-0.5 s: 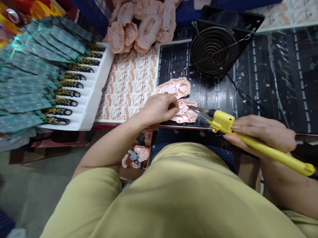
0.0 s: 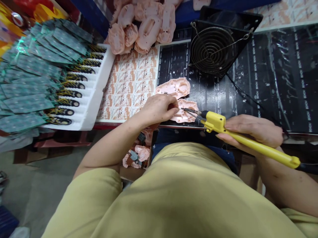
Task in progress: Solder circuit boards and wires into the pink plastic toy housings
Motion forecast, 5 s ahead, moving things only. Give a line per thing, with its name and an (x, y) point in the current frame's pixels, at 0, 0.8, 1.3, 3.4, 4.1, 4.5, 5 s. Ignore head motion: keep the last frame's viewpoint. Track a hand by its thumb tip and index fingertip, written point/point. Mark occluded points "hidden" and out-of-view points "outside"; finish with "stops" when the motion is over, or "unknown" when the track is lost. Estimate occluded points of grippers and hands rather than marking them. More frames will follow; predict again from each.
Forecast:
yellow soldering gun: (229, 130) (240, 131) (235, 136) (214, 101) (195, 83) (194, 95) (203, 106)
green and brown wired circuit board: hidden hidden hidden hidden hidden (110, 104) (171, 116)
left hand: (175, 109)/(175, 110) (174, 108)/(175, 108) (177, 113)/(175, 114) (40, 110)/(19, 115) unknown
right hand: (216, 135)/(225, 132) (226, 133)/(236, 122) (221, 139)/(233, 124) (198, 107)/(192, 97) (185, 100)/(185, 89) (178, 116)/(178, 103) (182, 116)/(186, 116)

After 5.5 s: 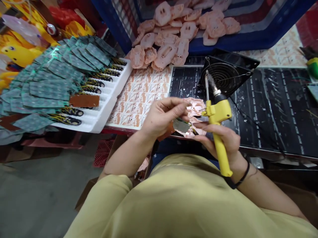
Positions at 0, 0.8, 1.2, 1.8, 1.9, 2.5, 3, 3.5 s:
yellow soldering gun: (218, 126) (239, 120) (233, 137) (228, 132) (227, 131) (234, 131) (233, 132) (227, 134)
left hand: (191, 102)/(187, 106) (184, 107)/(184, 107) (183, 107)/(182, 108) (184, 103)/(184, 104) (184, 103)/(184, 104) (184, 103)/(184, 105) (183, 101)/(185, 101) (184, 108)/(182, 108)
right hand: (195, 134)/(202, 127) (218, 132)/(223, 116) (220, 138)/(231, 125) (216, 131)/(224, 123) (214, 132)/(223, 128) (222, 130)/(230, 125) (221, 131)/(230, 124) (215, 132)/(223, 123)

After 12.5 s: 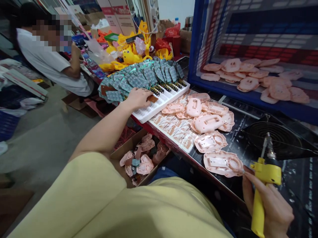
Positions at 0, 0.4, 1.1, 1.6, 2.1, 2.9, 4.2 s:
yellow soldering gun: (263, 182) (264, 183) (279, 204) (289, 222) (273, 192) hidden outside
green and brown wired circuit board: (151, 99) (167, 93) (231, 182) (239, 190) (206, 172) hidden hidden
left hand: (150, 102)/(153, 96) (168, 89)/(171, 93) (234, 166)/(238, 163) (237, 178)/(226, 173) (228, 156)/(222, 156) (223, 159)/(220, 159) (224, 160)/(221, 160)
right hand: (245, 174)/(252, 166) (246, 176)/(249, 169) (238, 190)/(256, 193) (241, 198)/(256, 206) (244, 185)/(254, 179) unknown

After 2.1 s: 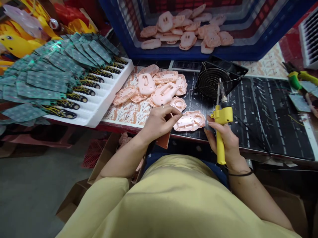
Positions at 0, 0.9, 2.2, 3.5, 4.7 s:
yellow soldering gun: (221, 126) hidden (242, 150) (237, 149) (241, 154)
left hand: (183, 116)/(180, 119) (187, 121)/(185, 122) (188, 121)/(186, 123) (188, 121)/(186, 123) (190, 127)/(185, 128)

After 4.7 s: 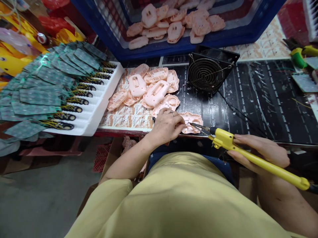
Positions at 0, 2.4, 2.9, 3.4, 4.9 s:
yellow soldering gun: (238, 149) (241, 136) (234, 130) (236, 133) (209, 121)
pink plastic toy housing: (187, 123) (188, 131) (130, 153) hidden hidden
pink plastic toy housing: (166, 104) (166, 104) (166, 104) (172, 108) (186, 116)
pink plastic toy housing: (156, 93) (156, 93) (156, 93) (156, 93) (172, 100)
left hand: (186, 125)/(181, 126) (179, 135)/(186, 125) (128, 161)/(133, 144) (173, 127)/(177, 116) (166, 109)/(174, 99)
right hand: (226, 147)/(234, 137) (232, 136)/(241, 129) (223, 132)/(234, 125) (220, 143)/(225, 127) (199, 128)/(196, 124)

